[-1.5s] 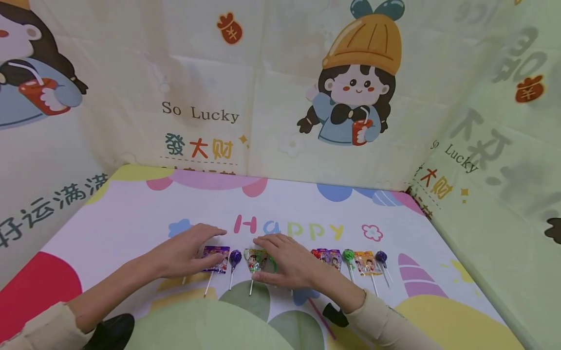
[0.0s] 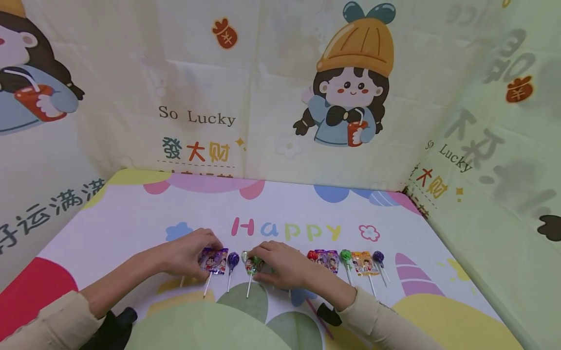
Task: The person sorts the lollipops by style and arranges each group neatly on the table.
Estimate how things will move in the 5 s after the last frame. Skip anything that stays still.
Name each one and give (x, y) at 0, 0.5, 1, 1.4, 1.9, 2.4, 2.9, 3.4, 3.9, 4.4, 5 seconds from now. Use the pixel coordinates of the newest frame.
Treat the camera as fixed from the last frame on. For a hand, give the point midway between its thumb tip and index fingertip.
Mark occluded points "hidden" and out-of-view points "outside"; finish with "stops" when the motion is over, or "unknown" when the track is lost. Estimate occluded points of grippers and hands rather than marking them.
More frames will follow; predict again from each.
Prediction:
purple flat-wrapped lollipop: (214, 261) (216, 254) (218, 234) (224, 220) (217, 211) stops
green flat-wrapped lollipop: (253, 262) (254, 263) (253, 263) (253, 263) (253, 264) (253, 263) (253, 263) (253, 263) (255, 259) (252, 244) (246, 226)
left hand: (213, 266) (215, 261) (217, 240) (223, 225) (217, 215) stops
right hand: (249, 270) (249, 271) (249, 272) (249, 271) (249, 272) (248, 272) (248, 272) (249, 271) (251, 265) (250, 249) (243, 230)

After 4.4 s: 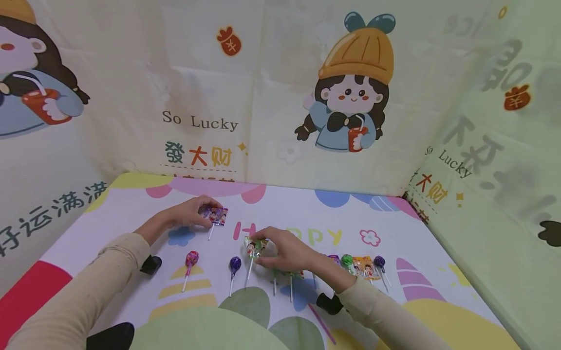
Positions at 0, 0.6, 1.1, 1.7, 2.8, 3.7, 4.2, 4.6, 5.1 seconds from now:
green flat-wrapped lollipop: (255, 247) (249, 229) (243, 219) stops
right hand: (253, 252) (246, 233) (239, 222) (237, 220) (240, 217) (265, 235) (281, 251) (291, 263) (290, 270)

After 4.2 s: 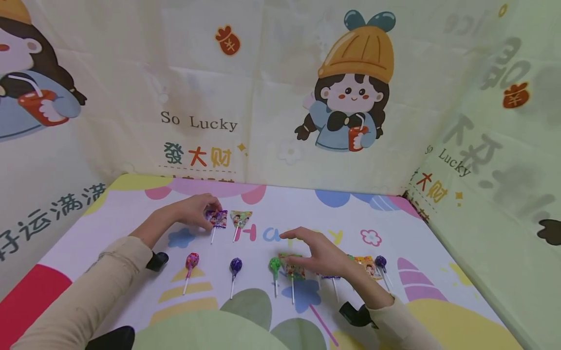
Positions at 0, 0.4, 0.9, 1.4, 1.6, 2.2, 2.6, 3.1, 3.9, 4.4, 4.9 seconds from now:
green flat-wrapped lollipop: (292, 266) (292, 266) (292, 266) (292, 264) (292, 265) (292, 266) (292, 265) (293, 264) (295, 264) (299, 256) (296, 242)
right hand: (282, 252) (292, 264) (291, 271) (289, 272) (289, 272) (289, 273) (289, 272) (291, 267) (292, 269) (296, 260) (292, 245)

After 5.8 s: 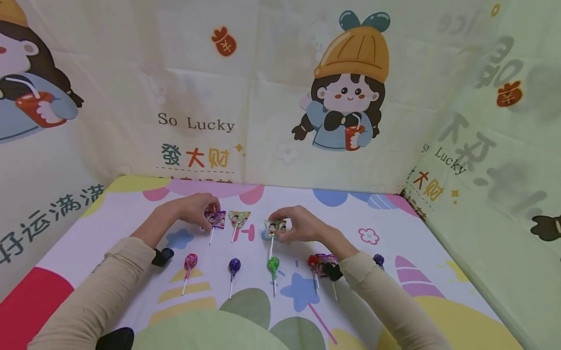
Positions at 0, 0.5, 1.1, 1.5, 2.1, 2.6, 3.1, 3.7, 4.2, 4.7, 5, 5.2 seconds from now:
green flat-wrapped lollipop: (276, 227) (268, 223) (266, 246) (266, 246) (266, 246) (265, 245) (264, 245) (263, 241) (264, 229) (262, 219) stops
right hand: (272, 230) (264, 225) (265, 226) (267, 229) (261, 246) (259, 249) (256, 252) (254, 250) (258, 233) (256, 223) stops

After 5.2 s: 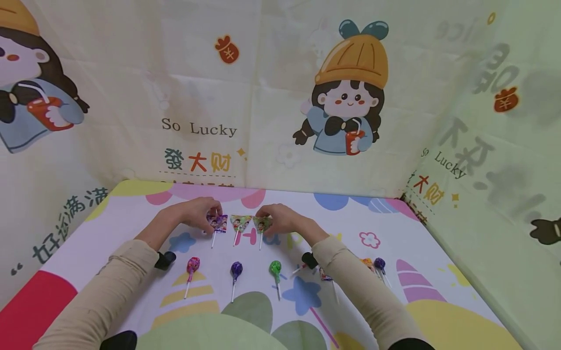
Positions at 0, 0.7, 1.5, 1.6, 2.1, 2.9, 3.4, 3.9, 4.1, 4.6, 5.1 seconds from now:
purple flat-wrapped lollipop: (328, 269) (328, 269) (328, 269) (328, 269) (328, 269) (328, 269) (330, 268) (330, 267) (330, 267) (329, 264) (329, 256)
right hand: (258, 227) (271, 225) (296, 236) (299, 238) (313, 250) (330, 270) (330, 273) (330, 273) (330, 272) (329, 270) (330, 261)

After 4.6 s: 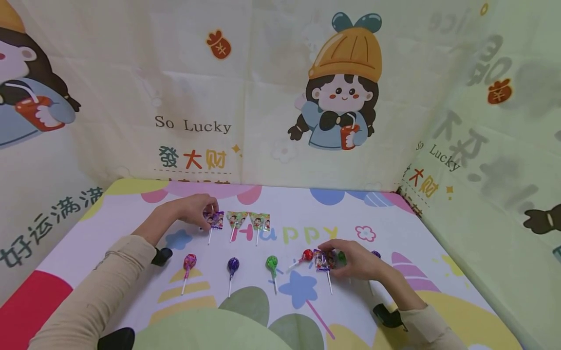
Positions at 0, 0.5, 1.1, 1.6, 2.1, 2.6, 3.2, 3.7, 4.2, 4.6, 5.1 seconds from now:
purple flat-wrapped lollipop: (324, 260) (324, 251) (318, 239) (307, 231) (298, 226) (288, 224) (283, 223) stops
right hand: (325, 265) (326, 257) (317, 244) (306, 236) (296, 230) (286, 228) (280, 226) (279, 227) (280, 228) (285, 227) (299, 230)

